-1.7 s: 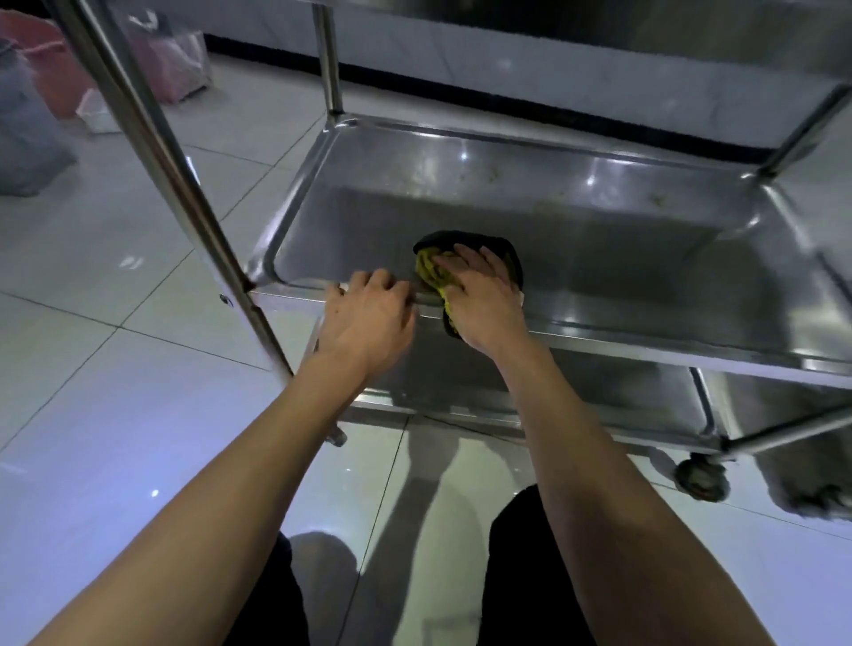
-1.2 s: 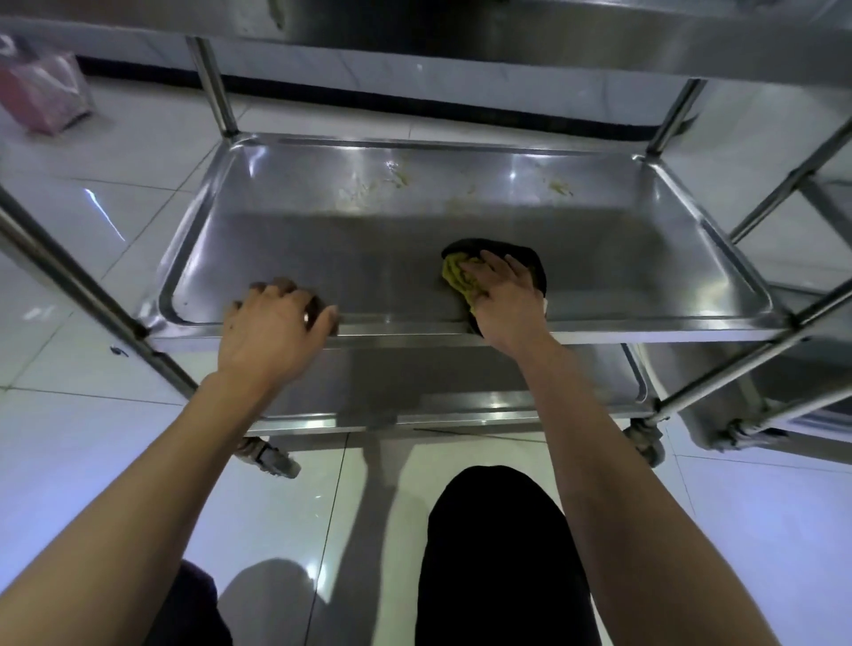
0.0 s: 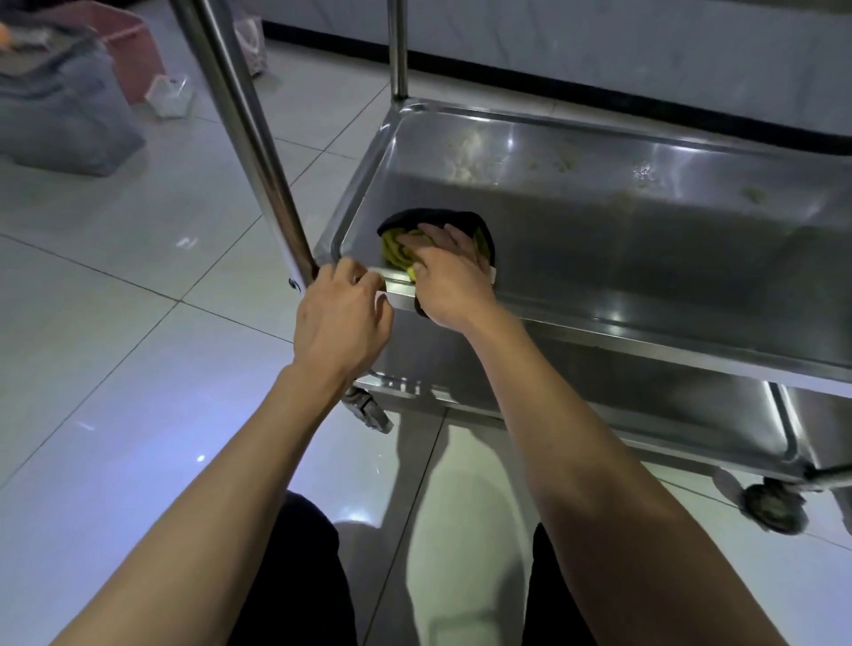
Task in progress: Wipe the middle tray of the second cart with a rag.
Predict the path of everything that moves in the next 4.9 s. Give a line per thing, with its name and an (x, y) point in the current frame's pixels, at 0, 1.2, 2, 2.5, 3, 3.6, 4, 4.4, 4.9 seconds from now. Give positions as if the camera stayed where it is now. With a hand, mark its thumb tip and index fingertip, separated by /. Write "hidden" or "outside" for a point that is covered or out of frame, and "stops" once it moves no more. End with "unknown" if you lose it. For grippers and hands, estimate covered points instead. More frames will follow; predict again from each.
yellow and dark grey rag: (434, 248) (549, 246) (403, 207) (638, 244) (696, 250) (462, 191) (397, 178) (462, 185) (671, 225)
left hand: (378, 298)/(372, 292) (430, 273)/(414, 282) (410, 272)/(395, 284) (481, 261)/(478, 262) (473, 267)/(451, 263) (452, 262)/(438, 240) (445, 265)/(430, 233) (448, 270)/(427, 248) (467, 261)/(431, 270)
right hand: (423, 271)/(401, 232) (533, 261)/(511, 224) (393, 220)/(368, 203) (621, 253)/(613, 220) (670, 255)/(664, 228) (444, 206)/(422, 185) (389, 193)/(360, 176) (450, 199)/(434, 178) (647, 240)/(639, 213)

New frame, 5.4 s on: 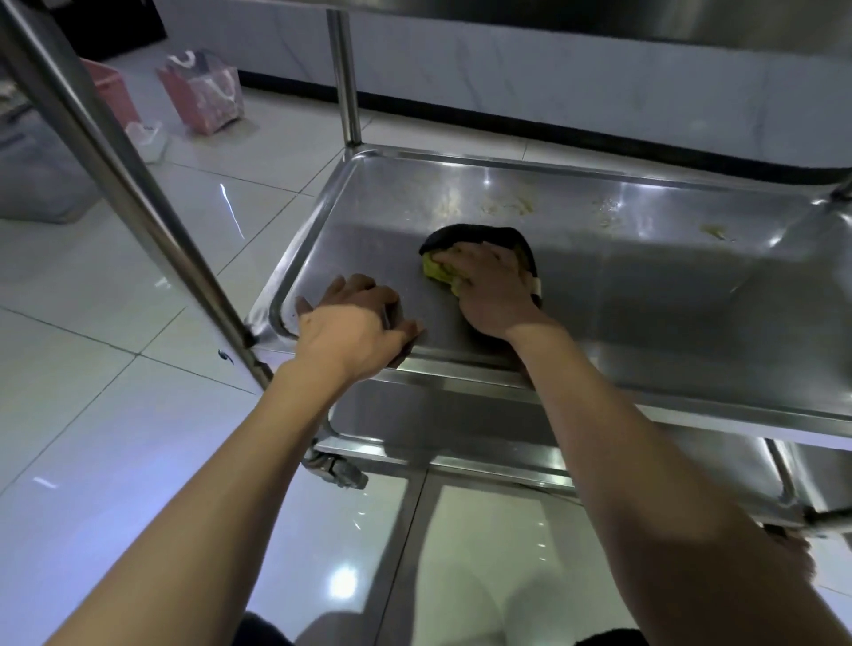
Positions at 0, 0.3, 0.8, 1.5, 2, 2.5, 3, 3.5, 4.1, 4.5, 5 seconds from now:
yellow and dark grey rag: (478, 264) (491, 297) (527, 327) (713, 355) outside outside (688, 340) (697, 323) outside (814, 329) (653, 297)
left hand: (423, 319)/(389, 328) (423, 320)/(397, 320) (447, 336)/(442, 338) (655, 368)/(649, 366) (713, 377)/(704, 373) (705, 376)/(705, 368) (590, 350)/(577, 350) (625, 348)/(611, 352) (698, 354)/(678, 355) (681, 357)/(664, 343) (607, 336)/(582, 341)
right hand: (462, 276)/(439, 250) (476, 319)/(449, 288) (518, 345)/(497, 315) (700, 369)/(674, 338) outside outside (658, 366)/(634, 325) (674, 341)/(656, 305) outside (778, 339)/(760, 305) (631, 306)/(618, 276)

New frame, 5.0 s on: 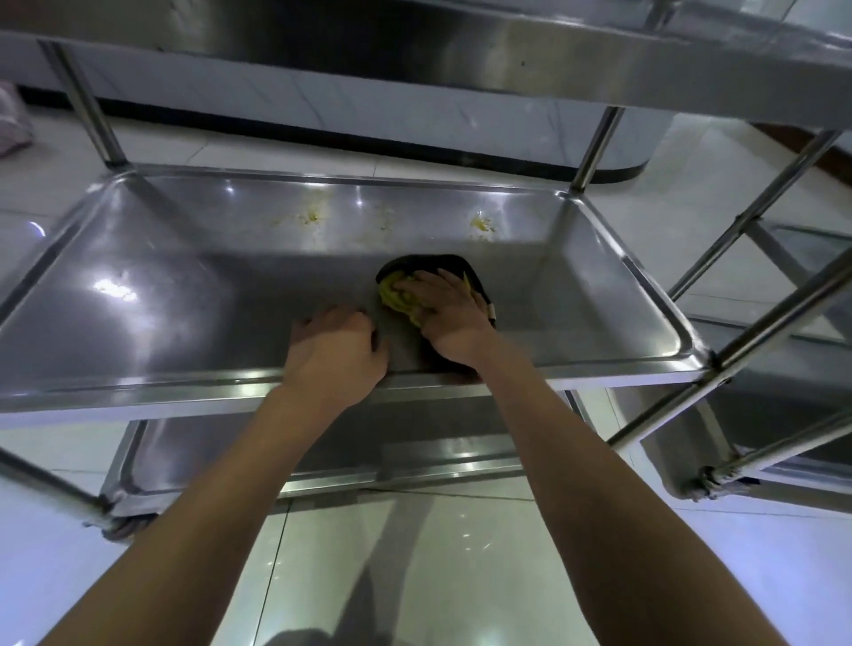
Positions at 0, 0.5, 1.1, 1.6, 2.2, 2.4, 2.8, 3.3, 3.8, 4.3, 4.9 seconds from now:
yellow and dark grey rag: (433, 292) (506, 264) (577, 260) (388, 257) (526, 288) (536, 307) (512, 337) (444, 351) (201, 386) hidden hidden
left hand: (382, 334)/(367, 343) (451, 309)/(427, 308) (445, 316)/(426, 306) (368, 327)/(362, 306) (384, 331)/(379, 313) (386, 333)/(380, 318) (384, 334)/(374, 336) (351, 335)/(344, 332) outside/(25, 418) unknown
right hand: (413, 303)/(403, 276) (487, 274)/(478, 254) (559, 270)/(546, 249) (373, 271)/(360, 249) (503, 299)/(502, 274) (513, 314)/(505, 294) (502, 346)/(485, 320) (448, 366)/(428, 346) (221, 397)/(180, 374) unknown

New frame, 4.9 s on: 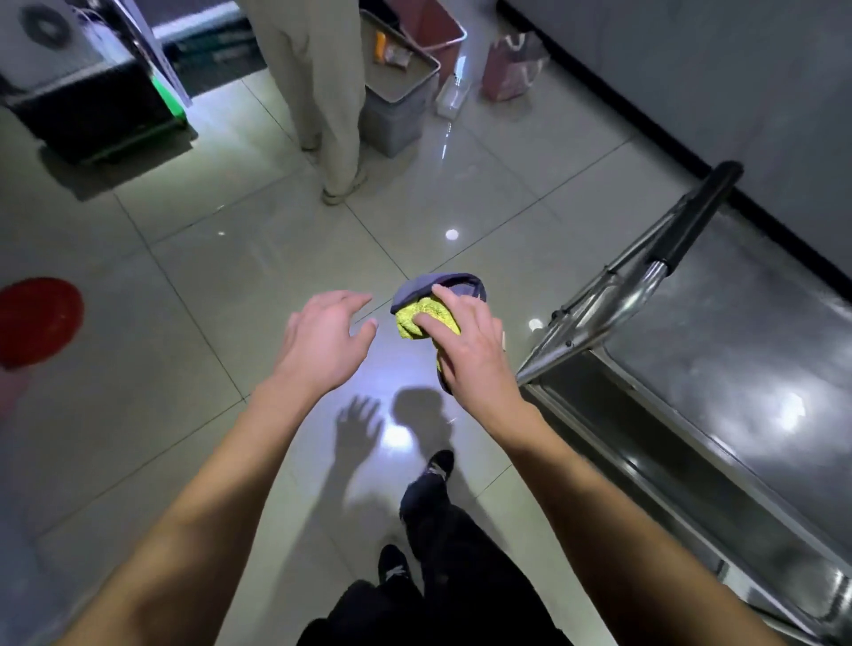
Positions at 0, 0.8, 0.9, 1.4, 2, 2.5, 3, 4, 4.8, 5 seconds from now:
yellow and dark grey rag: (438, 312) (483, 95) (505, 82) (632, 42) (740, 26) (848, 89) outside outside outside (851, 345)
left hand: (369, 318)/(365, 295) (436, 89)/(437, 81) (460, 71)/(462, 62) (593, 30)/(599, 25) (697, 7)/(703, 10) (821, 55)/(830, 63) outside outside outside outside
right hand: (457, 350)/(423, 321) (495, 126)/(472, 101) (514, 115)/(493, 83) (625, 69)/(622, 42) (725, 52)/(728, 24) (822, 101)/(842, 82) outside outside outside (850, 337)/outside

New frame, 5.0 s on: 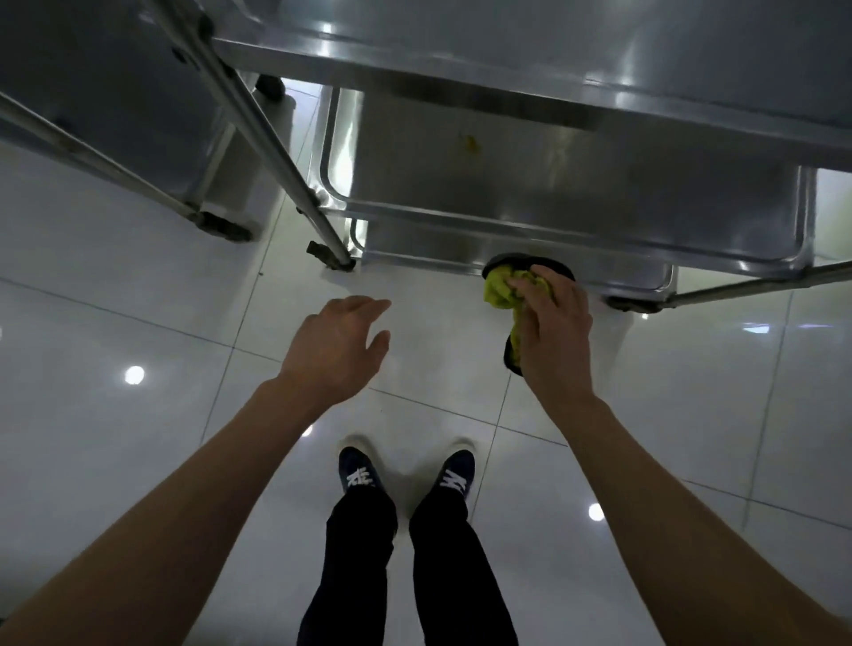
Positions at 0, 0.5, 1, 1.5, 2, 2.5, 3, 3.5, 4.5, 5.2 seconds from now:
yellow and dark grey rag: (523, 294) (489, 199) (479, 188) (472, 193) (457, 193) (362, 172) (423, 178) (535, 200) (550, 222) (407, 163)
left hand: (383, 332)/(383, 298) (395, 232)/(398, 202) (375, 234)/(380, 216) (378, 235)/(381, 215) (359, 232)/(358, 212) (346, 233)/(350, 218) (376, 227)/(363, 213) (464, 233)/(446, 232) (418, 235)/(412, 225) (379, 224)/(367, 214)
right hand: (529, 313)/(512, 287) (495, 212)/(486, 188) (449, 208)/(463, 171) (453, 194)/(452, 163) (434, 202)/(438, 167) (345, 180)/(330, 156) (408, 183)/(395, 160) (523, 204)/(515, 178) (529, 223)/(527, 198) (383, 169)/(374, 141)

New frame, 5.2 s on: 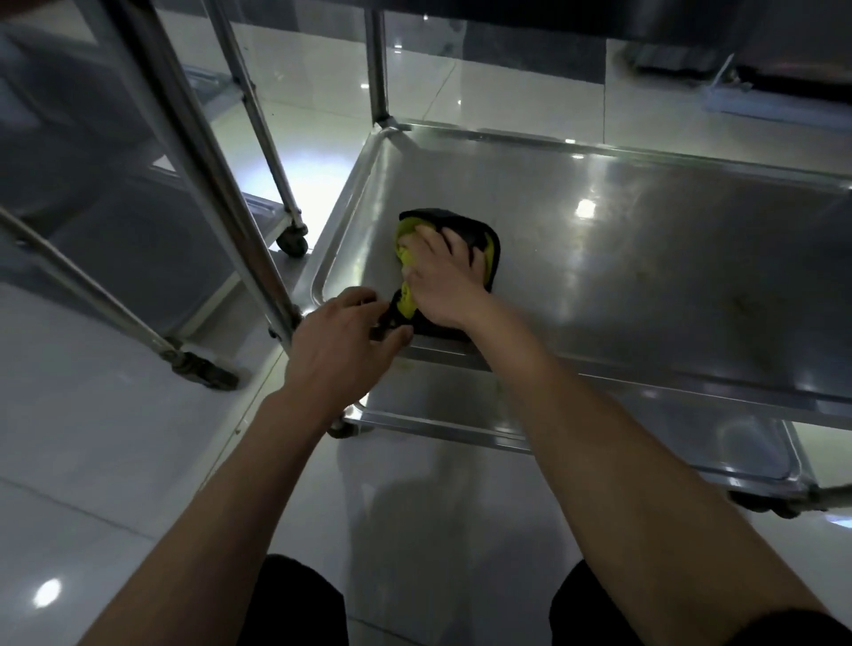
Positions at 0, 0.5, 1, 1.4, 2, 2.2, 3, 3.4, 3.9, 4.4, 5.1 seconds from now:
yellow and dark grey rag: (443, 262) (457, 266) (654, 294) (705, 295) (472, 242) (386, 231) (558, 256) (665, 270) (626, 319) (632, 326) (689, 328)
left hand: (408, 325)/(390, 317) (407, 319)/(384, 317) (470, 320)/(460, 319) (447, 313)/(437, 308) (410, 310)/(393, 310) (396, 315)/(386, 306) (479, 315)/(473, 285) (556, 327)/(534, 327) (558, 330)/(527, 319) (550, 333)/(533, 308) (662, 363)/(634, 372)
right hand: (414, 267)/(403, 241) (430, 260)/(415, 240) (629, 283)/(617, 260) (675, 286)/(663, 265) (440, 241)/(428, 225) (354, 234)/(340, 214) (530, 258)/(519, 237) (634, 264)/(621, 244) (596, 320)/(581, 297) (599, 324)/(591, 298) (669, 331)/(643, 303)

